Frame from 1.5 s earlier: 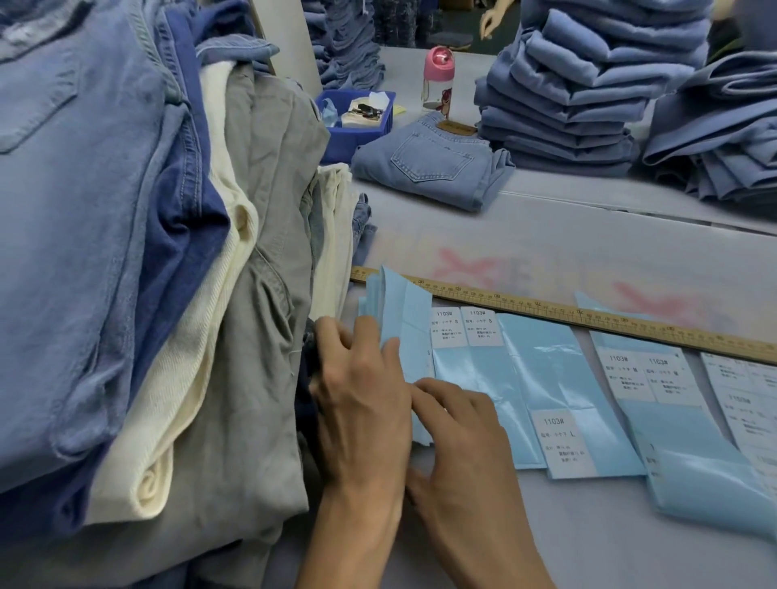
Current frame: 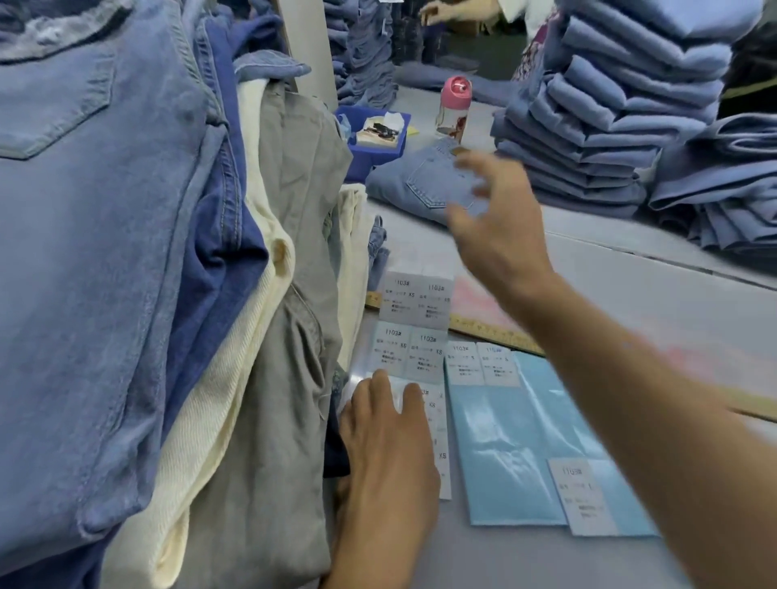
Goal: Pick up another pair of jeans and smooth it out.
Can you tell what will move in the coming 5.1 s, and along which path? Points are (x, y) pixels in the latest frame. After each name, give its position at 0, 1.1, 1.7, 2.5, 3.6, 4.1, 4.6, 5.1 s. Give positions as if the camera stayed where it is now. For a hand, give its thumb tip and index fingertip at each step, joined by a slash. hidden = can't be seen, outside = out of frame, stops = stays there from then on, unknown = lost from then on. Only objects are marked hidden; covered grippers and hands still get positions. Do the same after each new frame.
white XS size sticker: hidden (431, 464) (431, 464) (431, 464) (431, 464) (430, 452) (625, 355) outside
left hand: (409, 423)/(412, 367) (361, 413)/(386, 373) (362, 418)/(382, 380) (362, 423)/(386, 390) (388, 446)/(392, 367) (390, 447)/(392, 366) (399, 431)/(408, 353) outside
right hand: (457, 209)/(454, 167) (440, 493)/(433, 489) (419, 494)/(418, 480) (421, 468)/(409, 462) (491, 429)/(496, 427) (416, 480)/(414, 481) (650, 368)/(651, 372) outside

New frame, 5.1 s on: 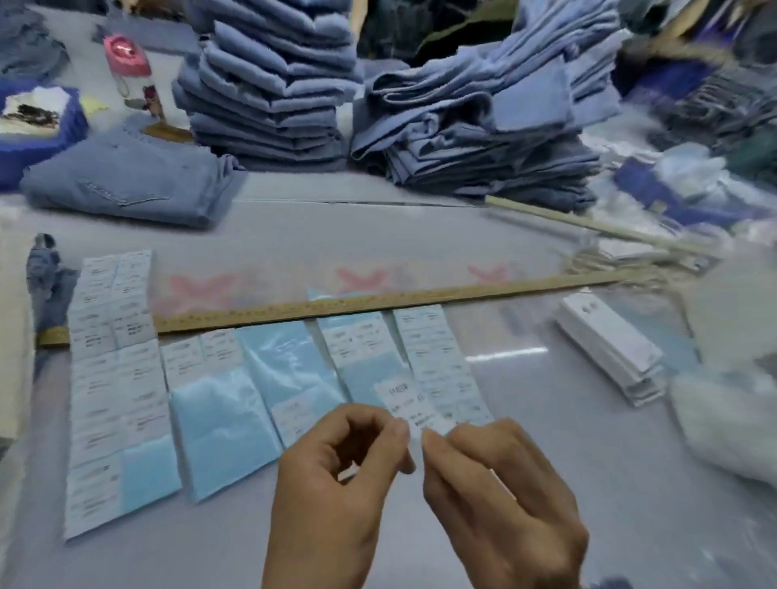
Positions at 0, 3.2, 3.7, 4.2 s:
white XS size sticker: (413, 407) outside outside outside
white tag string: hidden (755, 575) (755, 575) (743, 563)
right hand: (429, 429)/(434, 434) outside unknown

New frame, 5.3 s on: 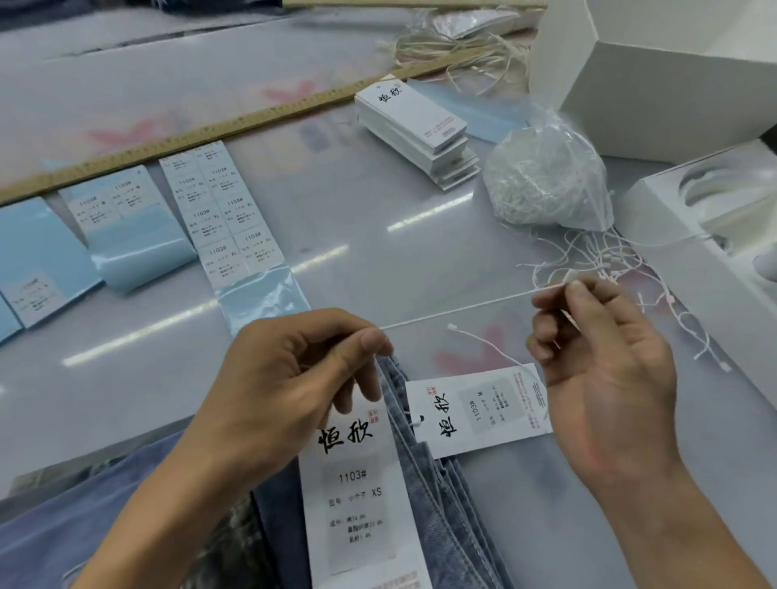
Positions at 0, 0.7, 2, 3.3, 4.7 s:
white XS size sticker: (357, 510) (344, 518) (330, 512) (330, 514) hidden
white hang tag with black calligraphy: (358, 504) (348, 518) (327, 518) (326, 521) (536, 432)
white tag string: (461, 310) (415, 360) (384, 417) (387, 431) (481, 460)
left hand: (388, 339)/(394, 354) (344, 409)/(321, 382) (299, 412)/(313, 392) (260, 425)/(308, 400) (365, 394)/(367, 371)
right hand: (566, 289)/(566, 285) (380, 355)/(364, 351) (330, 414)/(326, 427) (324, 421)/(321, 439) (400, 434)/(391, 434)

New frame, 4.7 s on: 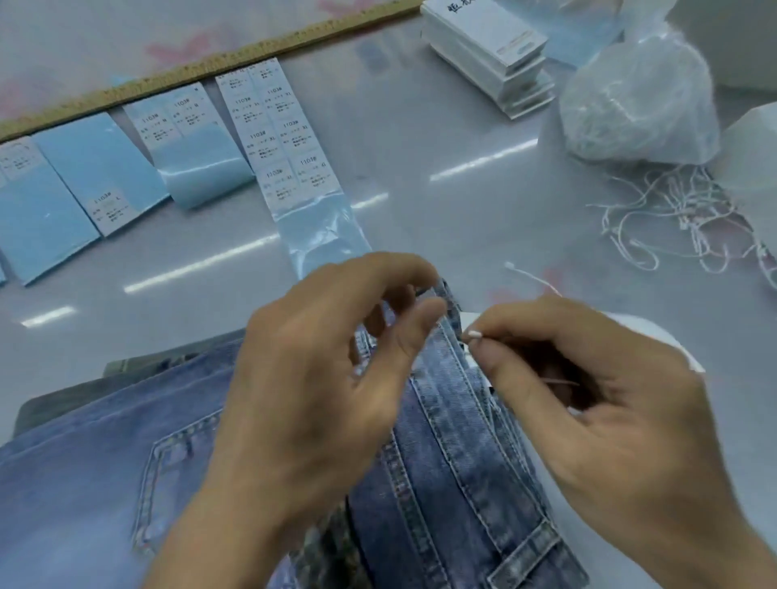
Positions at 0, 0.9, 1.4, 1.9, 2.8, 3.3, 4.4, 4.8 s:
white XS size sticker: hidden (541, 317) (431, 302) (301, 284) (324, 257) (380, 232) (385, 239) (347, 224)
white hang tag with black calligraphy: (643, 330) (534, 321) (432, 311) (311, 299) (325, 262) (380, 240) (385, 245) (347, 236)
white tag string: (546, 380) (426, 365) (362, 331) (280, 287) (347, 311) (367, 291) (313, 289) (304, 301)
left hand: (436, 302)/(441, 279) (366, 337)/(377, 332) unknown
right hand: (473, 339)/(466, 338) (388, 342)/(380, 339) (420, 362)/(424, 299) (404, 336)/(392, 314) (379, 326)/(378, 319) (416, 281)/(420, 255) (425, 275)/(417, 249) (383, 276)/(381, 259)

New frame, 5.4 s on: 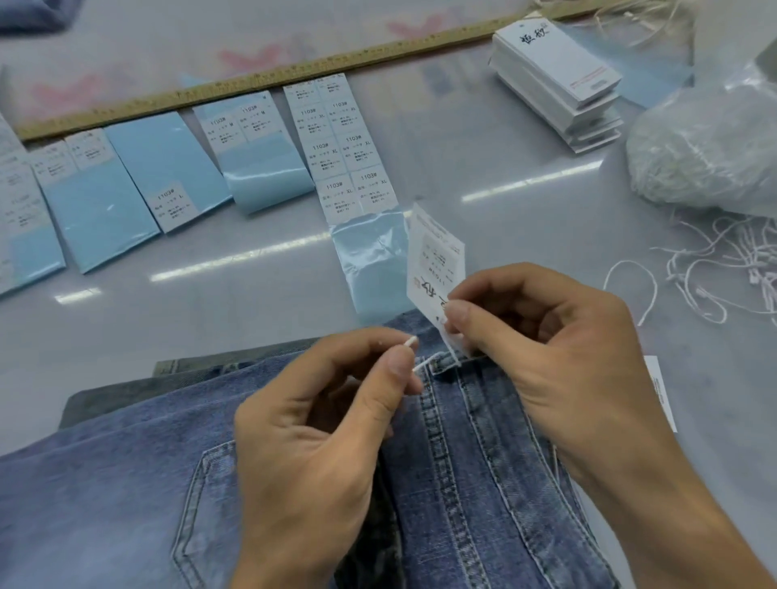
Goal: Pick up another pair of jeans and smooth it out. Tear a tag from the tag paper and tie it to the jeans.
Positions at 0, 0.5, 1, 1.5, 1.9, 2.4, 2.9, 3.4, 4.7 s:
white XS size sticker: (437, 264) (432, 265) (429, 267) (446, 260) (514, 287) (675, 301) (594, 335) stops
white hang tag with black calligraphy: (436, 273) (433, 271) (430, 273) (443, 268) (501, 292) (685, 296) (591, 337) stops
white tag string: (435, 357) (456, 332) (459, 322) (467, 323) (462, 317) hidden hidden hidden hidden
left hand: (410, 355)/(414, 342) (451, 335)/(456, 340) (453, 343)/(454, 340) (462, 348)/(465, 348) (471, 353)/(457, 312) (560, 283)/(569, 241) (282, 464)/(279, 424) outside unknown
right hand: (445, 313)/(452, 296) (470, 321)/(460, 306) (456, 326)/(456, 315) (476, 339)/(468, 324) (476, 364)/(475, 344) (720, 392)/(654, 378) (457, 403)/(415, 499) outside unknown

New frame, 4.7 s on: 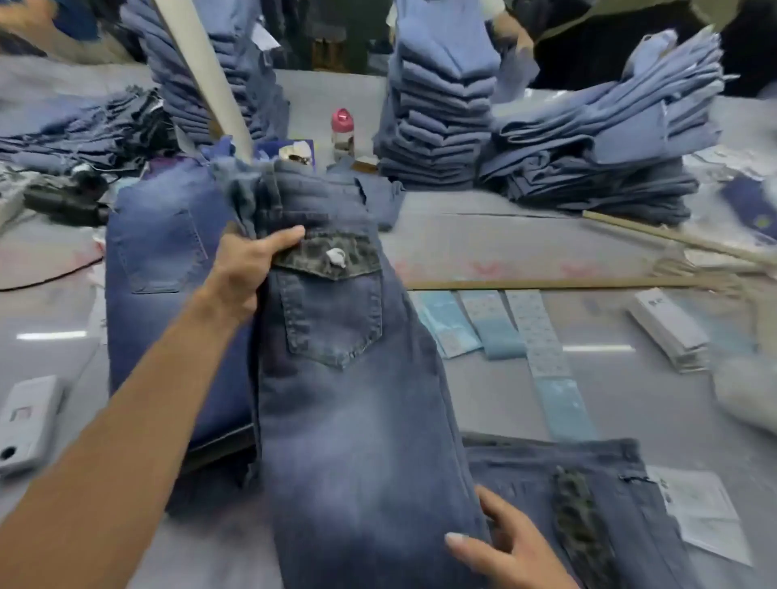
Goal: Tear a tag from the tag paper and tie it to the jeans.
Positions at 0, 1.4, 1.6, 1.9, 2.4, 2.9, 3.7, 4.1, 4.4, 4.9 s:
blue jeans with buttoned camouflage pocket flap: (352, 401) (521, 514) (531, 505) (617, 414) (536, 561) (539, 516) (554, 503) (617, 515) (609, 542) (589, 545)
left hand: (303, 232)/(295, 218) (390, 485)/(376, 482) (408, 455)/(397, 446) (620, 320)/(622, 300) (390, 518)/(368, 503) (533, 527)/(497, 462) (538, 497)/(517, 487) (770, 505)/(743, 442) (706, 531)/(703, 515) (687, 512)/(702, 521)
right hand: (436, 517)/(432, 487) (647, 462)/(656, 449) (653, 464)/(649, 455) (705, 454)/(701, 443) (671, 524)/(678, 515) (627, 530)/(607, 506) (699, 526)/(723, 498) (739, 572)/(744, 556) outside (708, 563)/(703, 543)

